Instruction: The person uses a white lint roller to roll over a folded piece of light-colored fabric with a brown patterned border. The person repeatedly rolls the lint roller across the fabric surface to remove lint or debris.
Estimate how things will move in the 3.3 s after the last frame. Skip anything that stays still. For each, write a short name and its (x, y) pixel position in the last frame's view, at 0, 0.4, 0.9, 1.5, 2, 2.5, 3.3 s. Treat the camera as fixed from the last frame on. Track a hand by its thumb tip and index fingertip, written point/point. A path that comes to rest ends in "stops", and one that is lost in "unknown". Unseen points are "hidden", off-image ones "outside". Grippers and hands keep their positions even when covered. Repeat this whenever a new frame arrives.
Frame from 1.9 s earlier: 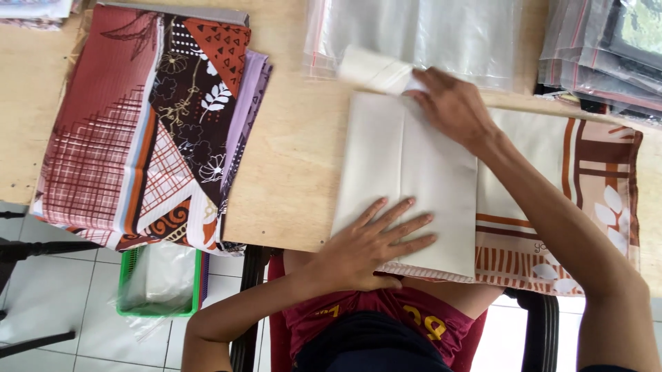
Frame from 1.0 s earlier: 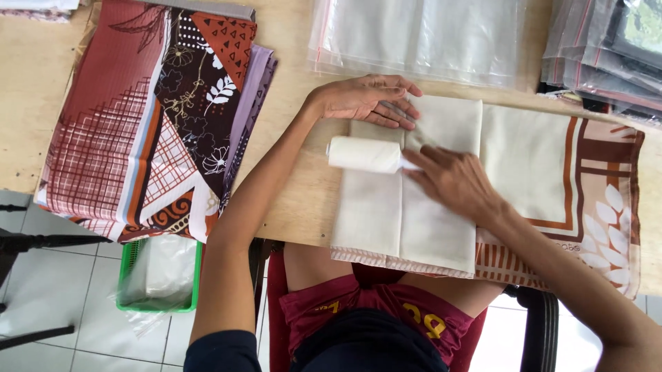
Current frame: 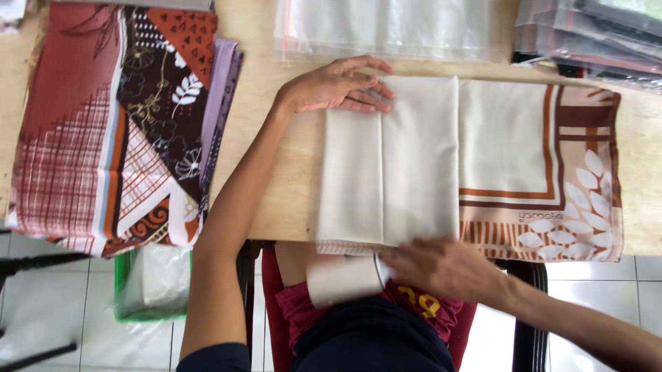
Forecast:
white lint roller: (355, 277) (510, 163) (448, 120) (433, 118) (412, 65) (423, 132) (426, 147)
left hand: (378, 80)/(393, 76) (416, 122)/(413, 122) (432, 273)/(476, 241) (431, 274)/(479, 244) (429, 274)/(478, 247) stops
right hand: (394, 273)/(381, 258) (540, 181)/(537, 179) (477, 126)/(476, 113) (460, 133)/(463, 117) (437, 80)/(441, 70) (456, 138)/(451, 130) (458, 155)/(450, 142)

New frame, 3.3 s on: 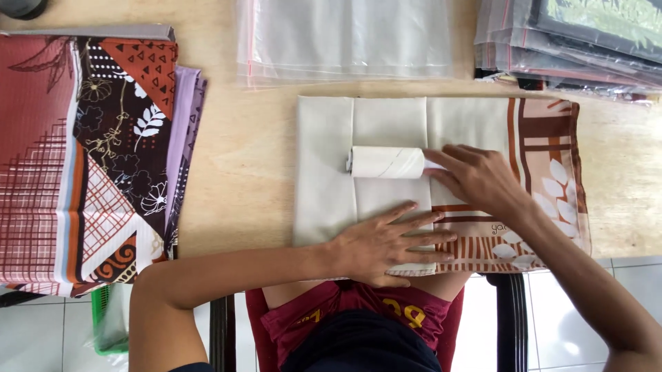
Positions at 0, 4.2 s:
white lint roller: (398, 163) (377, 121)
left hand: (406, 287)/(451, 259) outside/(497, 370)
right hand: (429, 170)/(421, 157) (409, 132)/(406, 119)

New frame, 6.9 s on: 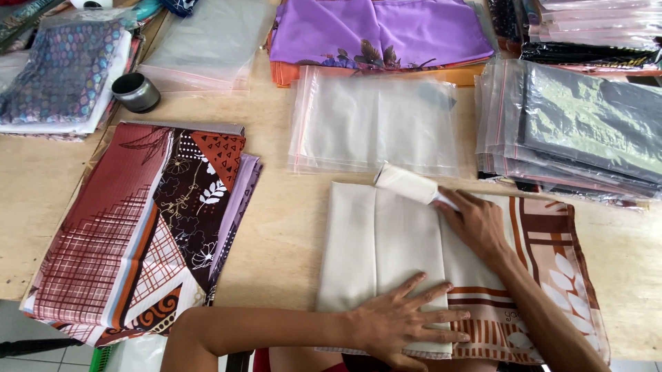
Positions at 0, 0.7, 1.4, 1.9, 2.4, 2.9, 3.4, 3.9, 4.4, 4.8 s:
white lint roller: (415, 187) (401, 202) (401, 202) (423, 220) (437, 174) (464, 195) (425, 333) (481, 269) (428, 194) (453, 176)
left hand: outside/(469, 339) outside/(469, 342) outside/(469, 341) outside/(469, 343) outside/(472, 345) (428, 233)/(448, 215) (425, 231)/(447, 215) (444, 359)/(484, 321) outside/(485, 362) outside/(484, 363)
right hand: (441, 204)/(438, 187) (426, 216)/(424, 199) (427, 217)/(425, 198) (451, 231)/(446, 216) (460, 196)/(459, 183) (487, 220)/(488, 203) (457, 347)/(452, 328) (513, 294)/(506, 277) (454, 204)/(453, 189) (471, 204)/(470, 193)

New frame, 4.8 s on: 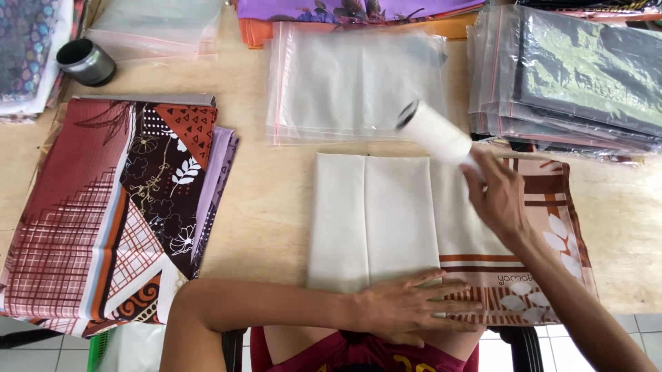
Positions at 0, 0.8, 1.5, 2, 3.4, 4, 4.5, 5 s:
white lint roller: (443, 138) (409, 122) (349, 293) (419, 278) (440, 202) (418, 158) (337, 221) (335, 164)
left hand: (420, 351)/(476, 327) (440, 342)/(476, 309) (386, 187)/(375, 184) (398, 215)/(397, 201) outside/(438, 342) (384, 351)/(424, 303) (379, 323)/(395, 280) (388, 330)/(400, 277)
right hand: (463, 167)/(461, 156) (432, 149)/(434, 138) (383, 291)/(374, 281) (457, 298)/(454, 268) (473, 220)/(470, 203) (446, 171)/(444, 154) (377, 224)/(363, 210) (365, 171)/(363, 158)

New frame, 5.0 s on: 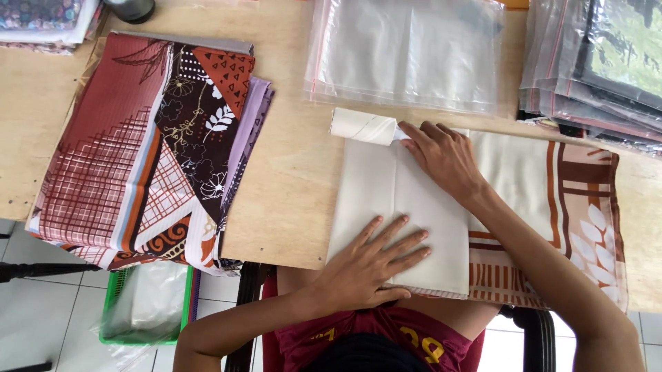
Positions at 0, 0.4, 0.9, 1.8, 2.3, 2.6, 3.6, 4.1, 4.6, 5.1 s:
white lint roller: (373, 129) (392, 145) (374, 131) (375, 236) (446, 270) (489, 208) (489, 126) (465, 140) (471, 267) (570, 282)
left hand: (412, 297)/(432, 247) (411, 305)/(433, 252) (399, 307)/(433, 252) (380, 146)/(384, 129) (391, 164)/(400, 155) (437, 295)/(465, 259) (427, 322)/(483, 285) (426, 335)/(484, 291) (434, 268)/(447, 218) (439, 273)/(451, 217)
right hand: (405, 139)/(404, 126) (428, 167)/(424, 148) (406, 142)/(404, 129) (419, 246)/(411, 234) (486, 293)/(487, 261) (520, 233)/(519, 214) (520, 149)/(512, 132) (494, 160)/(498, 148) (482, 335)/(462, 332) (549, 340)/(539, 328)

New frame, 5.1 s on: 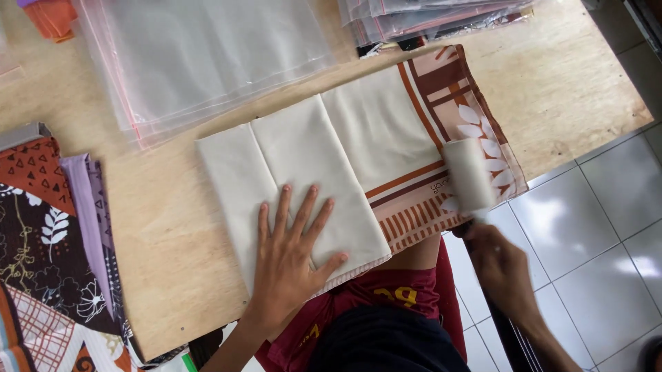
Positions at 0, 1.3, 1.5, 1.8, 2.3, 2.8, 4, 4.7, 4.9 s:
white lint roller: (472, 184) (535, 191) (395, 224) (440, 196) (495, 165) (437, 140) (497, 55) (457, 68) (458, 77)
left hand: (350, 254)/(332, 197) (351, 254)/(333, 198) (350, 254)/(334, 197) (351, 254)/(333, 199) (328, 240)/(303, 186) (330, 238)/(304, 181) stops
right hand: (477, 244)/(465, 238) (529, 258)/(506, 253) (423, 280)/(404, 280) (460, 254)/(442, 253) (486, 228)/(472, 221) (448, 189)/(442, 197) (505, 109)/(515, 103) (470, 112)/(477, 106) (471, 136)/(474, 134)

